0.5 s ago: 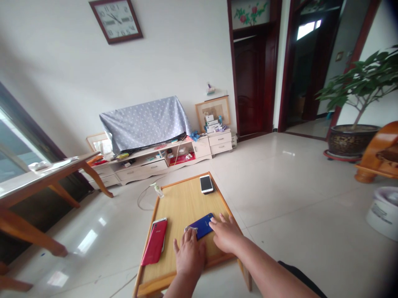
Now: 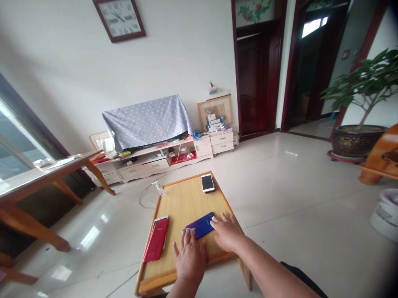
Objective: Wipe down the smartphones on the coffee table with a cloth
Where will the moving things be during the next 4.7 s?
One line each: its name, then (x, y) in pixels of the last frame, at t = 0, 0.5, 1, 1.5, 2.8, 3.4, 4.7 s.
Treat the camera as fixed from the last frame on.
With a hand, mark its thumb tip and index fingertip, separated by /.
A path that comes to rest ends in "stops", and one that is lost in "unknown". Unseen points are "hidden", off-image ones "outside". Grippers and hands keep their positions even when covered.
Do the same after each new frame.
blue-purple smartphone: (201, 226) (201, 223) (201, 223) (197, 231) (189, 236) (182, 240) (179, 242)
small white wiping cloth: (188, 230) (194, 224) (195, 224) (197, 234) (183, 237) (187, 226) (192, 226)
left hand: (202, 243)/(195, 231) (205, 233)/(202, 223) (203, 236)/(202, 224) (188, 248)/(185, 225) (181, 249)/(181, 243) (179, 254)/(174, 235) (178, 257)/(174, 241)
right hand: (218, 235)/(209, 222) (218, 233)/(209, 221) (218, 232)/(210, 220) (208, 228)/(202, 220) (184, 244)/(183, 236) (182, 239)/(183, 232) (190, 240)/(190, 230)

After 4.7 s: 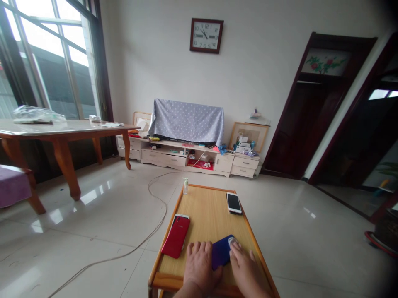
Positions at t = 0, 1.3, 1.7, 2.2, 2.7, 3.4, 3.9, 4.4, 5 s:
small white wiping cloth: (233, 242) (233, 239) (227, 234) (235, 240) (230, 248) (234, 239) (226, 237) (220, 241) (234, 245)
left hand: (221, 268)/(214, 248) (223, 262)/(217, 250) (222, 261)/(217, 251) (221, 263)/(215, 250) (223, 263)/(216, 251) (222, 262)/(216, 252) (222, 260)/(216, 251) (220, 257)/(216, 251) (224, 261)/(217, 250)
right hand: (231, 255)/(227, 244) (231, 249)/(227, 243) (225, 242)/(221, 236) (231, 253)/(229, 242) (231, 262)/(226, 249) (232, 249)/(228, 244) (222, 243)/(219, 238) (222, 252)/(217, 242) (236, 258)/(230, 250)

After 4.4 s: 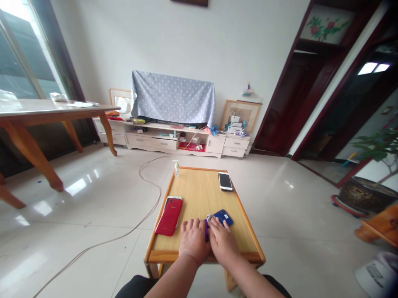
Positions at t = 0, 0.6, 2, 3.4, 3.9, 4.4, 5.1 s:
small white wiping cloth: (211, 219) (225, 221) (217, 217) (217, 226) (225, 221) (228, 215) (229, 204)
left hand: (212, 233)/(208, 227) (215, 236)/(208, 227) (215, 234)/(209, 226) (215, 233)/(209, 225) (215, 234)/(210, 224) (215, 235)/(210, 224) (218, 235)/(211, 218)
right hand: (213, 228)/(209, 219) (227, 231)/(221, 225) (217, 218)/(216, 221) (222, 227)/(221, 228) (229, 223)/(228, 226) (230, 218)/(229, 222) (228, 201)/(230, 209)

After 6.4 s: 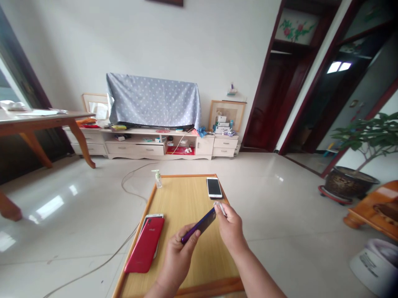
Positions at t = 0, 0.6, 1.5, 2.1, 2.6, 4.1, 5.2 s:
blue-purple smartphone: (200, 225) (196, 233) (195, 233) (197, 233) (191, 226) (193, 225) (198, 236)
small white wiping cloth: (220, 208) (209, 221) (200, 229) (207, 222) (216, 216) (213, 219) (217, 216)
left hand: (199, 234)/(200, 226) (197, 238)/(198, 231) (197, 237)/(199, 236) (199, 238)/(200, 233) (186, 225)/(185, 222) (184, 225)/(183, 222) (195, 229)/(192, 224)
right hand: (218, 207)/(215, 204) (205, 219)/(204, 222) (197, 225)/(198, 230) (203, 220)/(204, 226) (213, 212)/(213, 220) (207, 219)/(207, 226) (210, 216)/(220, 205)

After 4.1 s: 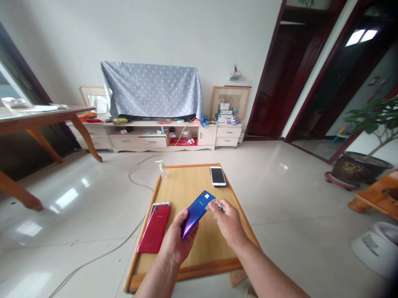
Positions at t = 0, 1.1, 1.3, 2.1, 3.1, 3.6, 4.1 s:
blue-purple smartphone: (197, 212) (202, 221) (201, 222) (197, 218) (204, 225) (205, 227) (206, 229)
small white wiping cloth: (216, 205) (220, 203) (216, 207) (213, 210) (201, 216) (207, 215) (204, 215)
left hand: (188, 212)/(187, 209) (199, 215)/(195, 211) (199, 215)/(196, 212) (199, 215)/(199, 209) (218, 231)/(220, 225) unknown
right hand: (210, 206)/(210, 212) (213, 202)/(223, 193) (210, 207)/(219, 191) (216, 204)/(212, 214) (199, 223)/(206, 194) (199, 213)/(203, 195) (209, 212)/(203, 196)

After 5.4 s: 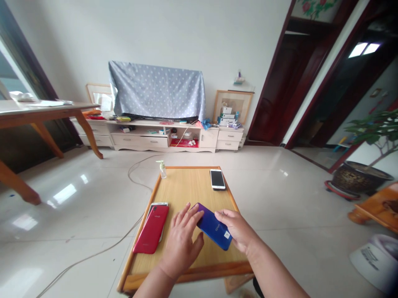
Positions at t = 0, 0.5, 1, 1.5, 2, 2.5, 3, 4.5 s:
blue-purple smartphone: (213, 227) (207, 218) (204, 225) (205, 223) (205, 224) (204, 221) (203, 225) (194, 230)
small white wiping cloth: hidden (231, 215) (230, 212) (227, 214) (223, 214) (213, 222) (217, 217) (206, 211)
left hand: (198, 233)/(204, 213) (203, 223)/(202, 218) (200, 227)/(199, 222) (199, 226)/(196, 218) (199, 227)/(196, 220) (206, 225)/(205, 228) (201, 230)/(195, 219) (192, 246)/(188, 229)
right hand: (216, 212)/(217, 220) (230, 204)/(227, 207) (229, 209)/(228, 206) (228, 208)/(225, 206) (224, 208)/(221, 208) (213, 217)/(210, 211) (216, 218)/(217, 209) (205, 218)/(204, 222)

